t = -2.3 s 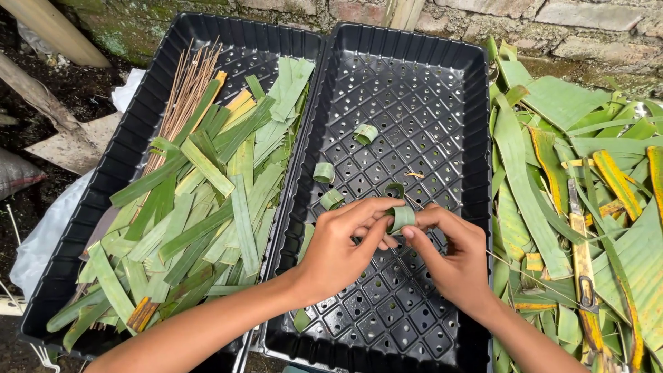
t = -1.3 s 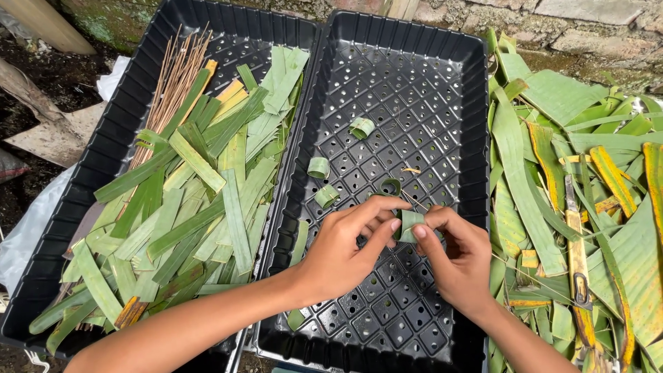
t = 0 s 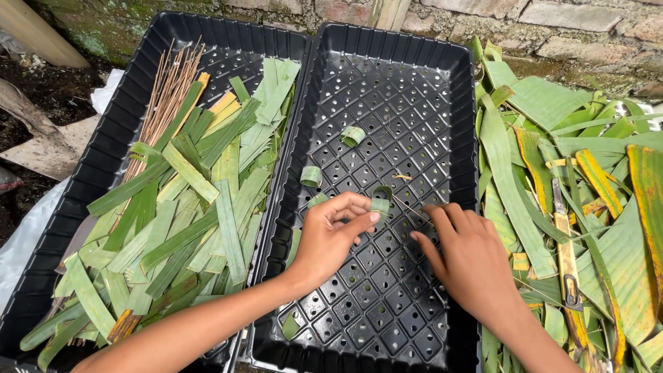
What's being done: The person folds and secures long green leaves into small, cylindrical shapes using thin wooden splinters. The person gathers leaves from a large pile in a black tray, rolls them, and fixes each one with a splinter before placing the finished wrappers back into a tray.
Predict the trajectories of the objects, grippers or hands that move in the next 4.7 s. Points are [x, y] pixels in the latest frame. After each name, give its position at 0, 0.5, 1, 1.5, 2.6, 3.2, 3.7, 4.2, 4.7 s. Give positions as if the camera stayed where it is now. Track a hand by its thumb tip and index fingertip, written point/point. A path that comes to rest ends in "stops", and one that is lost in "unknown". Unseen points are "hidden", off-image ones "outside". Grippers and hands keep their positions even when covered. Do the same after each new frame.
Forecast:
rolled green leaf ring: [379, 208] [376, 205] [380, 206] [382, 211] [385, 220] [389, 220] [386, 230] [380, 220] [383, 226]
thin wooden splinter: [416, 213] [443, 230] [477, 252] [482, 259] [484, 256] [481, 258] hidden hidden hidden
left hand: [377, 218]/[377, 218] [374, 213]/[377, 207] [378, 215]/[377, 211] [379, 228]/[380, 224] [378, 218]/[387, 214] [385, 229]/[388, 230] [382, 232]/[390, 230] [375, 224]/[379, 228] [381, 227]/[386, 228]
right hand: [415, 237]/[427, 213] [420, 200]/[415, 209] [395, 223]/[390, 225] [397, 227]/[394, 233] [403, 226]/[399, 232] [401, 227]/[398, 236] [413, 237]/[403, 242] [400, 233]/[403, 236] [397, 236]/[402, 249]

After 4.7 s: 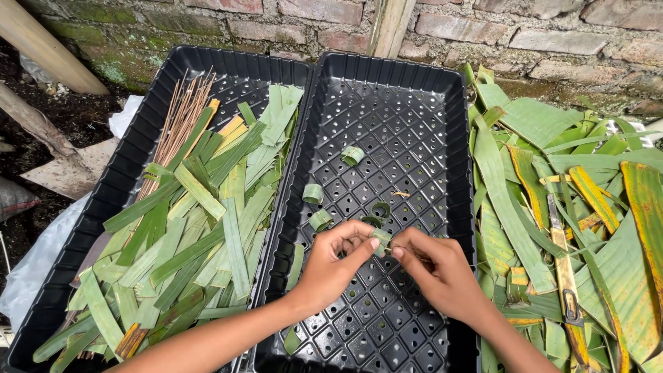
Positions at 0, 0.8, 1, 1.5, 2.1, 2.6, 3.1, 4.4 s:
rolled green leaf ring: [380, 241] [383, 241] [379, 236] [378, 231] [366, 198] [351, 173] stops
green leaf strip: [189, 254] [189, 254] [189, 254] [189, 254] [189, 254] [189, 254] hidden [204, 248]
thin wooden splinter: hidden hidden hidden hidden hidden [391, 253] hidden [441, 277]
left hand: [379, 242]/[384, 243] [382, 242]/[388, 243] [375, 238]/[385, 235] [373, 234]/[378, 236] [361, 203]/[368, 196] [334, 195]/[348, 180] [225, 260]/[220, 229] [155, 237]/[162, 225]
right hand: [394, 250]/[400, 263] [402, 247]/[403, 250] [412, 251]/[413, 257] [404, 242]/[401, 242] [391, 244]/[404, 246] [400, 244]/[412, 240] [255, 243]/[245, 222] [244, 236]/[232, 195]

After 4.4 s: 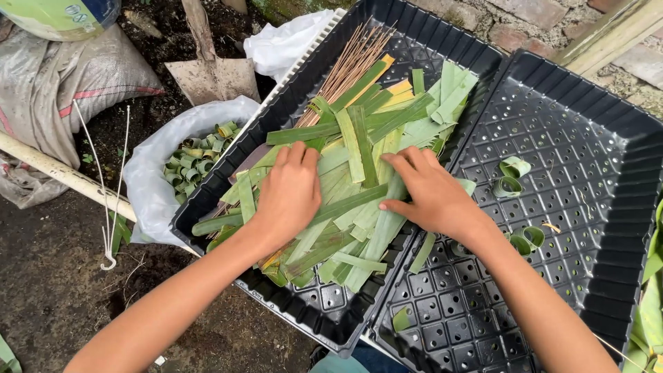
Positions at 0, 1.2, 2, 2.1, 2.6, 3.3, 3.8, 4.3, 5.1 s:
green leaf strip: [347, 204] [372, 186] [601, 261] [595, 278] [612, 296] [587, 284] [598, 286] [614, 276] [577, 245]
thin wooden splinter: [613, 349] [613, 349] [613, 349] [613, 349] [613, 349] [613, 349] [613, 349] [613, 349] [589, 276]
left hand: [306, 175]/[314, 166] [355, 192]/[356, 188] [568, 266]/[582, 269] [576, 275]/[573, 273] [598, 288]/[596, 279] [564, 265]/[583, 258] [582, 277]/[610, 272] [610, 288]/[607, 278] [564, 246]/[563, 248]
right hand: [383, 208]/[385, 164] [404, 202]/[404, 197] [647, 254]/[652, 246] [662, 257]/[662, 253] [634, 296]/[633, 281] [593, 293]/[604, 277] [591, 290]/[599, 293] [589, 282]/[592, 287] [587, 285]/[575, 283]

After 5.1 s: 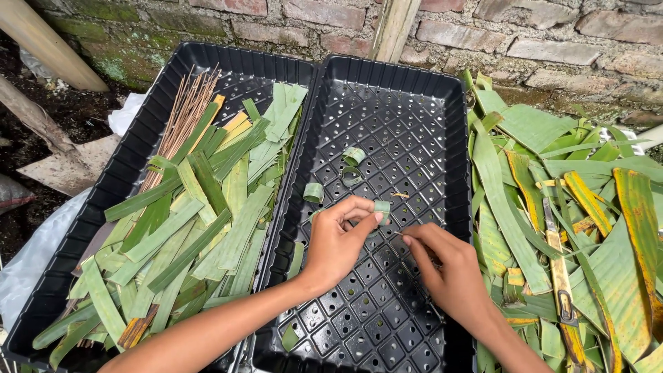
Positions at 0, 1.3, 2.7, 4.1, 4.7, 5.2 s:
green leaf strip: [381, 211] [396, 225] [395, 238] [403, 242] [389, 213] [364, 201]
thin wooden splinter: [399, 234] [404, 236] [407, 248] [417, 256] [403, 267] [395, 274]
left hand: [381, 215]/[382, 217] [392, 232]/[397, 221] [393, 233]/[405, 239] [406, 240]/[410, 250] [389, 214]/[396, 221] [357, 204]/[367, 198]
right hand: [407, 241]/[402, 243] [407, 240]/[404, 244] [411, 248]/[409, 260] [430, 259]/[420, 260] [436, 259]/[436, 267] [396, 279]/[403, 277]

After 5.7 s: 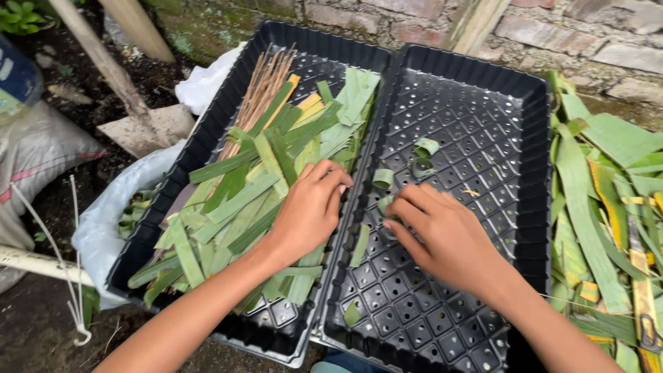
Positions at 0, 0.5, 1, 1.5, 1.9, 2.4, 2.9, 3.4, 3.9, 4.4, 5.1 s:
green leaf strip: [254, 230] [279, 215] [303, 199] [311, 176] [329, 190] [431, 218] [488, 245] [475, 245] [478, 237] [489, 234] [493, 232]
left hand: [340, 186]/[351, 187] [297, 228]/[298, 204] [284, 212]/[289, 207] [288, 209]/[289, 188] [305, 214]/[317, 200] [405, 235]/[416, 226] [489, 246]/[487, 236] [474, 236]/[475, 234] [469, 230]/[476, 219] [481, 239]/[491, 228] [494, 245]/[501, 237]
right hand: [388, 225]/[392, 219] [330, 195]/[316, 185] [314, 179]/[315, 179] [336, 153]/[337, 122] [355, 148]/[369, 122] [460, 181]/[467, 161] [513, 246]/[503, 229] [503, 240]/[505, 217] [489, 252]/[495, 232] [500, 250]/[511, 242] [499, 240]/[499, 255]

